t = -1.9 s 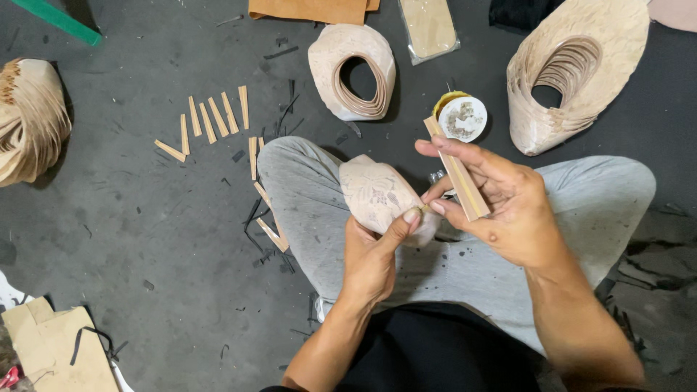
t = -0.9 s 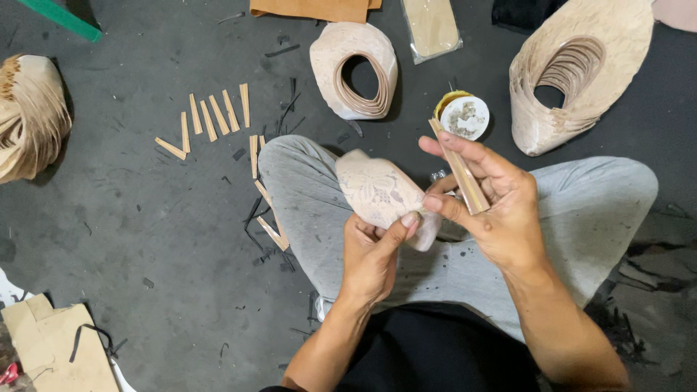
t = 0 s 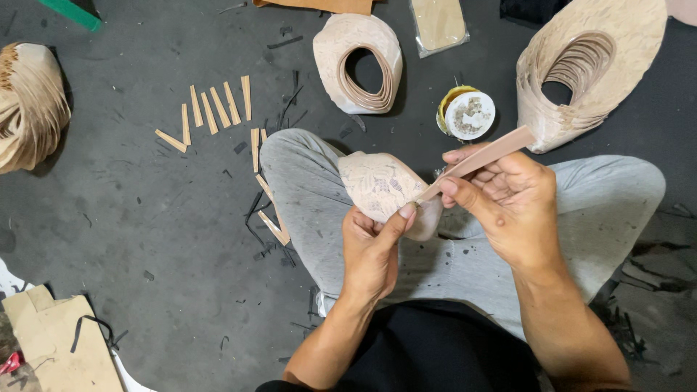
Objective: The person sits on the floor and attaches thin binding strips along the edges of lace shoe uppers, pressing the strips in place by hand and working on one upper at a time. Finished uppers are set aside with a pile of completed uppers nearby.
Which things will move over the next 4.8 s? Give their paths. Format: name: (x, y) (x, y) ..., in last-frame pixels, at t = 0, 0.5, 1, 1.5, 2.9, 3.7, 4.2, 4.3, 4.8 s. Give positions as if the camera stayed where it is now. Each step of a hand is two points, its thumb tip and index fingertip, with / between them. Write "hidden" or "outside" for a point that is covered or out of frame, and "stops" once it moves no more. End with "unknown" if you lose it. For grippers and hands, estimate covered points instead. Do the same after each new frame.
beige lace shoe upper: (387, 191) (386, 192) (384, 194) (375, 192) (384, 198) (374, 184) (379, 179) (380, 180) (383, 166)
thin tan binding strip: (476, 161) (473, 163) (471, 165) (473, 184) (425, 174) (417, 169) (421, 188) (416, 183) (405, 191)
left hand: (406, 210)/(405, 194) (408, 213)/(405, 195) (408, 212)/(404, 195) (415, 215)/(400, 199) (409, 216)/(399, 192) (408, 212)/(400, 194) (408, 205)/(402, 192) (400, 200)/(395, 184) (373, 193)/(383, 171)
right hand: (447, 184)/(450, 157) (443, 187)/(447, 161) (440, 189)/(444, 160) (444, 198)/(441, 175) (415, 189)/(409, 185) (431, 207)/(432, 184) (424, 202)/(428, 191) (431, 200)/(431, 175) (469, 164)/(444, 161)

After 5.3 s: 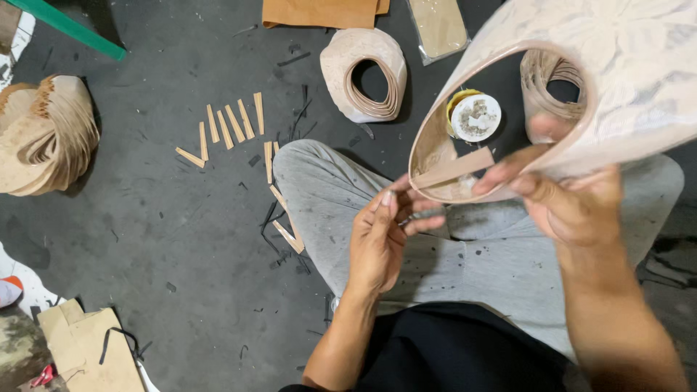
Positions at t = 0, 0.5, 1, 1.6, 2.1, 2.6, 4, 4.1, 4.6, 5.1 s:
beige lace shoe upper: (577, 93) (474, 277) (476, 307) (487, 315) (497, 313) (497, 309) (508, 314) (508, 316) (507, 317) (517, 324)
thin tan binding strip: (449, 171) (445, 201) (452, 237) (453, 241) (457, 225) (451, 217) (446, 223) (445, 223) (449, 218) (455, 218)
left hand: (389, 197)/(412, 172) (408, 212)/(418, 206) (421, 229)/(429, 218) (426, 236)/(438, 222) (435, 232)/(443, 222) (431, 230)/(440, 223) (443, 236)/(452, 225) stops
right hand: (521, 179)/(531, 124) (542, 188)/(496, 169) (478, 271)/(484, 249) (479, 263)/(482, 244) (458, 238)/(476, 223) (451, 229)/(457, 210) (468, 237)/(471, 227) (464, 236)/(470, 228) (454, 232)/(457, 207) (455, 227)/(449, 207)

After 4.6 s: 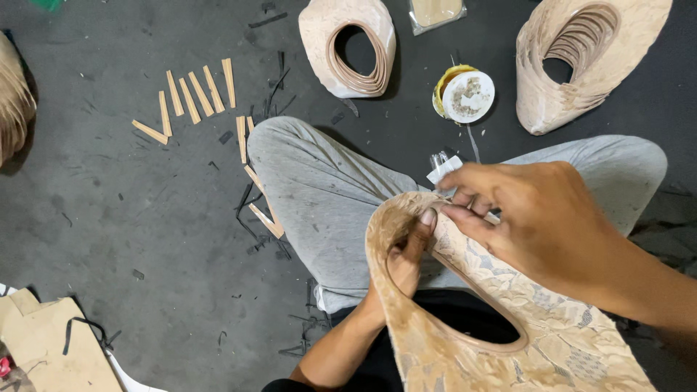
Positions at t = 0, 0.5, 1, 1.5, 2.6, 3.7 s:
beige lace shoe upper: (495, 305) (505, 312) (503, 298) (409, 127) (440, 180) (372, 274)
thin tan binding strip: (439, 203) (445, 202) (435, 196) (424, 174) (424, 189) (405, 173)
left hand: (431, 214)/(434, 211) (434, 219)/(436, 208) (422, 220)/(430, 193) (387, 178)/(397, 162) (388, 181)/(404, 179) (386, 181)/(385, 191)
right hand: (446, 219)/(450, 191) (446, 213)/(441, 191) (451, 198)/(434, 186) (482, 150)/(480, 112) (469, 156)/(451, 158) (482, 165)/(467, 144)

